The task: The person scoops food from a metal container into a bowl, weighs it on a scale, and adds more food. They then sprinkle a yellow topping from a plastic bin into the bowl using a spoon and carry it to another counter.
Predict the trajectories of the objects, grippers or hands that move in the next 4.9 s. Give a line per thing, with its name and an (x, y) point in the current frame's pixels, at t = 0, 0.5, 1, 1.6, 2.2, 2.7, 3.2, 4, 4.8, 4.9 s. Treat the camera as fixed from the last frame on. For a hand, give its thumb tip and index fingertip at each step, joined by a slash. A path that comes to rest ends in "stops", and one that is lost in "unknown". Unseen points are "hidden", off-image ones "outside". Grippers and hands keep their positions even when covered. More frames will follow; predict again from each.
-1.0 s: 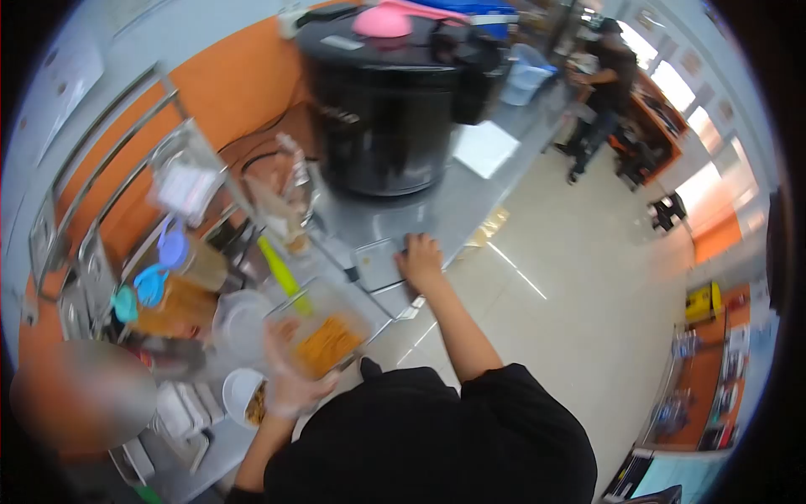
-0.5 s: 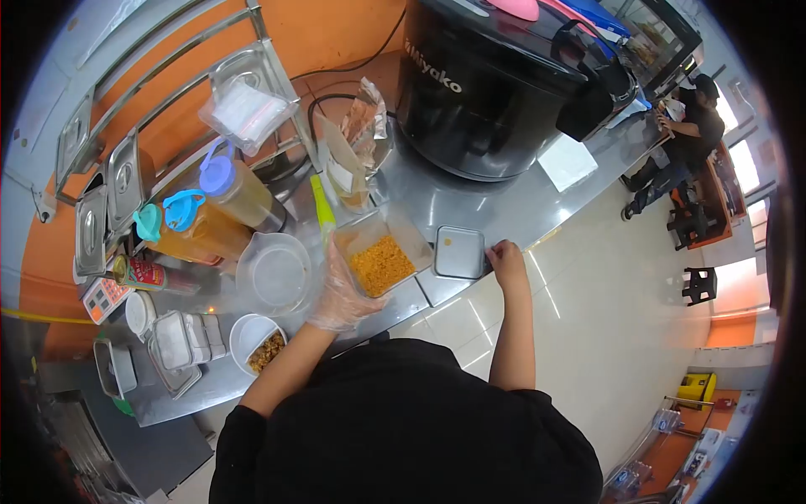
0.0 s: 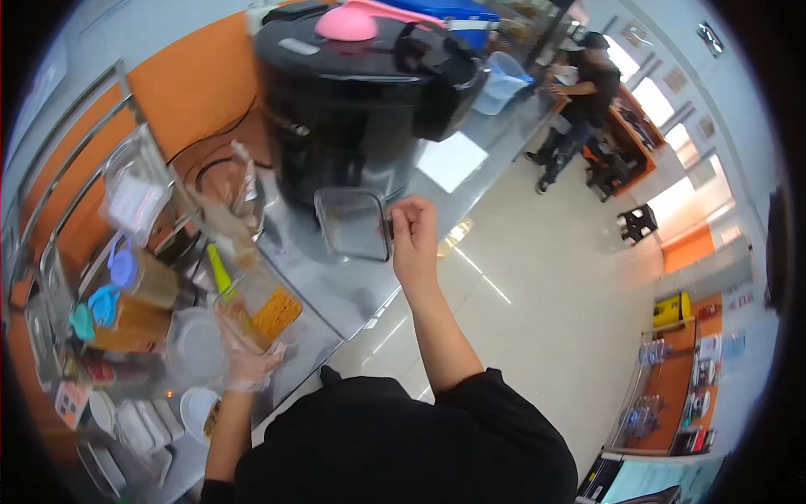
clear plastic bin of yellow topping: (262, 309) (268, 306) (233, 298) (224, 274) (262, 303) stops
clear square bin lid: (353, 224) (269, 287) (254, 304) (232, 270) (236, 296) stops
white divided bowl with food: (201, 415) (201, 415) (201, 415) (201, 415) (201, 415) (208, 415) (210, 415) (232, 440) (355, 442) (392, 437)
steel pan lid with handle: (149, 464) (149, 464) (149, 464) (149, 464) (149, 464) (149, 464) (149, 464) (124, 477) (104, 476) hidden
left hand: (283, 349)/(218, 299) (286, 342)/(221, 297) (267, 343)/(256, 320) (266, 347)/(260, 319) (242, 378)/(185, 323) outside/(154, 502) (124, 481)/(122, 473) (116, 481)/(115, 479) (85, 457)/(83, 455) (92, 463)/(88, 457)
right hand: (386, 220)/(391, 213) (290, 342)/(273, 339) (285, 369)/(268, 364) (242, 350)/(222, 307) (227, 327)/(208, 299) (238, 408)/(237, 394) (237, 411)/(237, 396) (267, 437)/(259, 423) (391, 450)/(389, 430) (421, 442)/(419, 423)

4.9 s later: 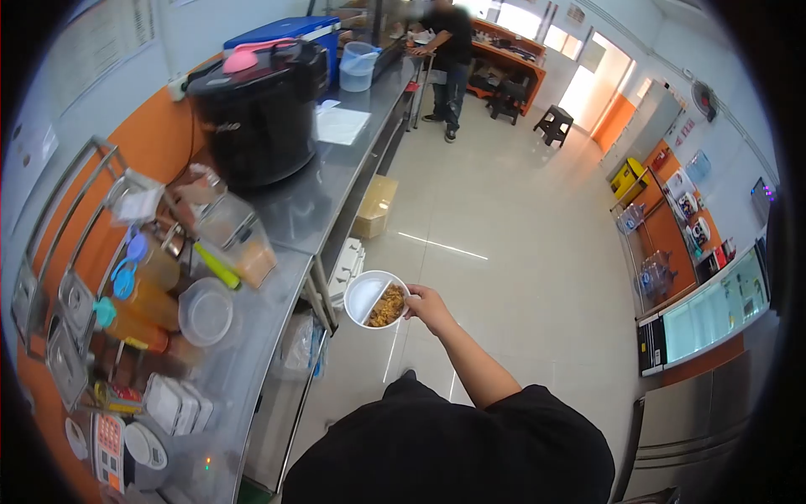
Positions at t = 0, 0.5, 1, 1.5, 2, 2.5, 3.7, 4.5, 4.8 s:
white divided bowl with food: (377, 300) (487, 251) (523, 188) (550, 152) (544, 113) (538, 87) (475, 42) (444, 33) (438, 29)
left hand: (125, 466)/(122, 466) (354, 303)/(349, 306) (380, 233)/(374, 238) (475, 133)/(471, 135) (449, 143)/(444, 148) (499, 82)/(498, 83) (474, 70)/(475, 72) (441, 34)/(440, 35) (427, 40)/(426, 41)
right hand: (408, 302)/(399, 290) (505, 255)/(498, 250) (536, 194)/(533, 191) (560, 158)/(559, 158) (553, 118)/(551, 117) (544, 91)/(543, 93) (480, 43)/(477, 44) (444, 31)/(441, 32) (437, 27)/(434, 28)

